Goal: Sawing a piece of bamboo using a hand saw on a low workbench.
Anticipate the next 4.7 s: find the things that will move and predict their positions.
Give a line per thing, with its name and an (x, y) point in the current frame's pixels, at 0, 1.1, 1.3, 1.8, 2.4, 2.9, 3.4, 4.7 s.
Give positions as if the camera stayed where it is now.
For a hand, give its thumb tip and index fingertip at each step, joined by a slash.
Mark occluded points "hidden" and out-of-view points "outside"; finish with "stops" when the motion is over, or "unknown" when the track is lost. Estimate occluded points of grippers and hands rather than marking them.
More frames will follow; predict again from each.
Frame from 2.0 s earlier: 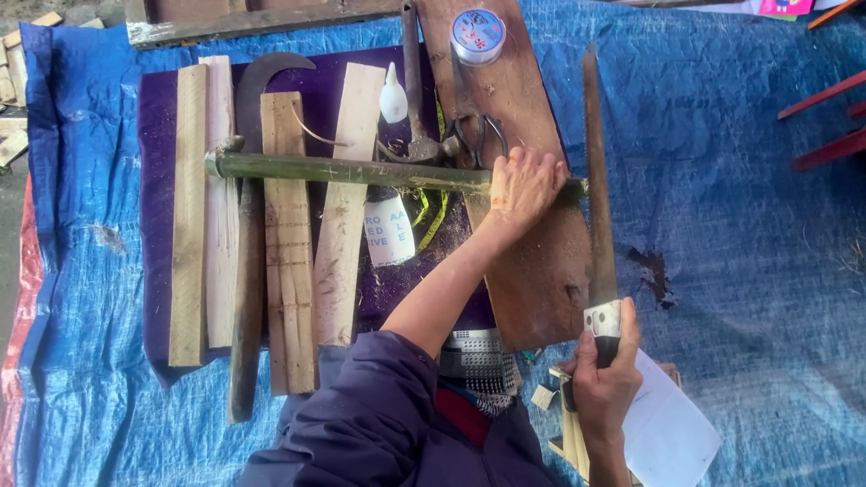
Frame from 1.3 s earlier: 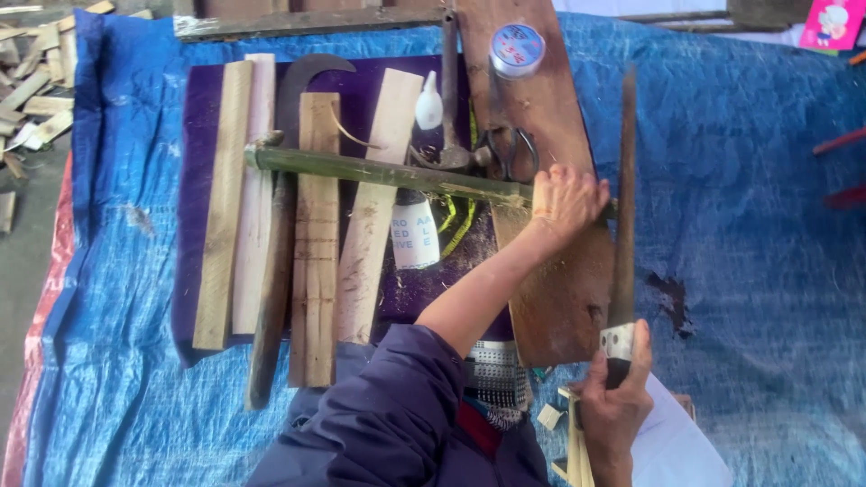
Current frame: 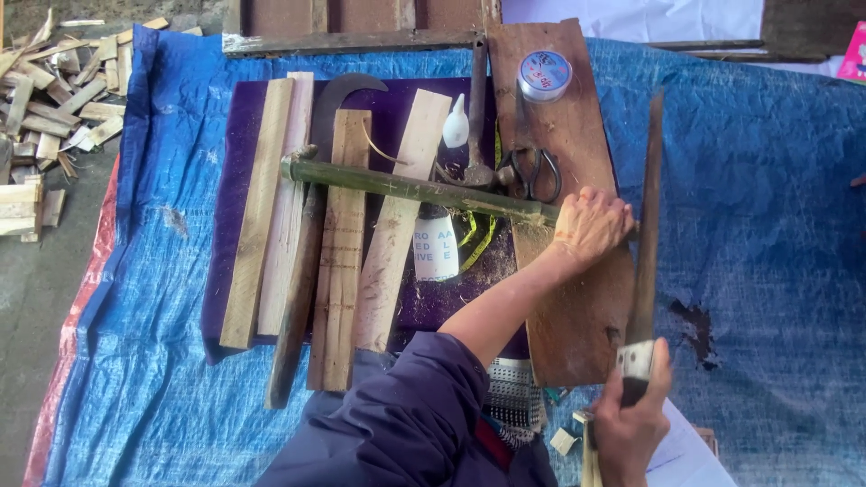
hand saw with black and white handle: (645, 271) (650, 249) (649, 271) (651, 246) (648, 269) (648, 272) (654, 251) (647, 276)
right hand: (616, 374)/(669, 340) (625, 345)/(673, 311) (624, 376)/(672, 344) (627, 344)/(675, 310) (624, 369)/(669, 333) (629, 371)/(676, 336) (632, 348)/(678, 313) (617, 376)/(668, 344)

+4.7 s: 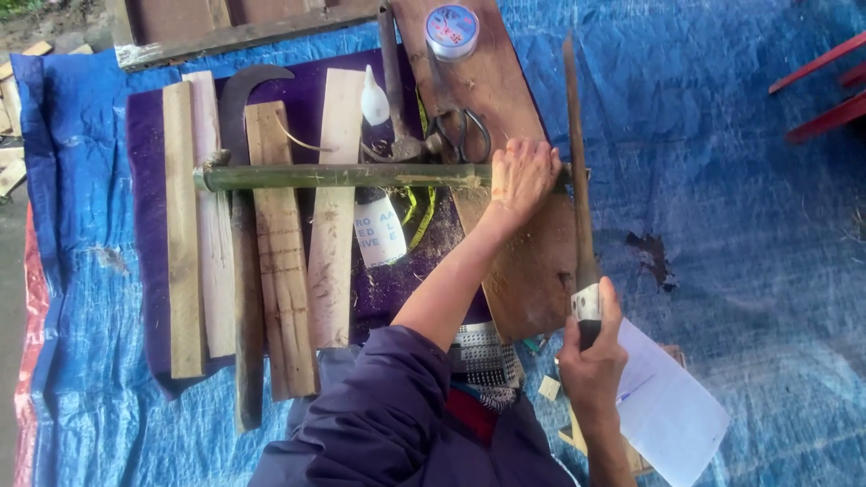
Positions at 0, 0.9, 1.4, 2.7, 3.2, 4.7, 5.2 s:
hand saw with black and white handle: (582, 221) (581, 214) (582, 216) (581, 214) (583, 216) (576, 199) (579, 219)
left hand: (555, 150)/(541, 161) (563, 178)/(566, 158) (554, 160)/(544, 161) (562, 152)/(543, 167) stops
right hand: (571, 322)/(611, 281) (567, 321)/(607, 282) (569, 321)/(605, 283) (569, 319)/(610, 279) (574, 319)/(613, 275) (565, 296)/(601, 249) (570, 322)/(609, 281)

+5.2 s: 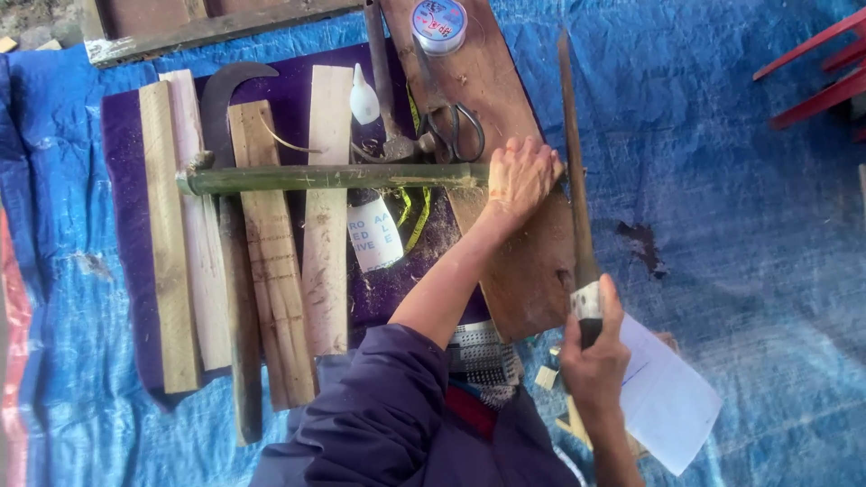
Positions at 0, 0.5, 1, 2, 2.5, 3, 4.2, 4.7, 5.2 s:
hand saw with black and white handle: (579, 216) (581, 212) (581, 214) (576, 181) (577, 176) (576, 188) (575, 177) (581, 207) (578, 204)
right hand: (572, 320)/(611, 278) (578, 318)/(614, 274) (570, 316)/(610, 275) (571, 276)/(608, 229) (570, 268)/(606, 221) (564, 285)/(603, 237) (570, 276)/(604, 230) (573, 308)/(610, 264) (567, 307)/(606, 264)

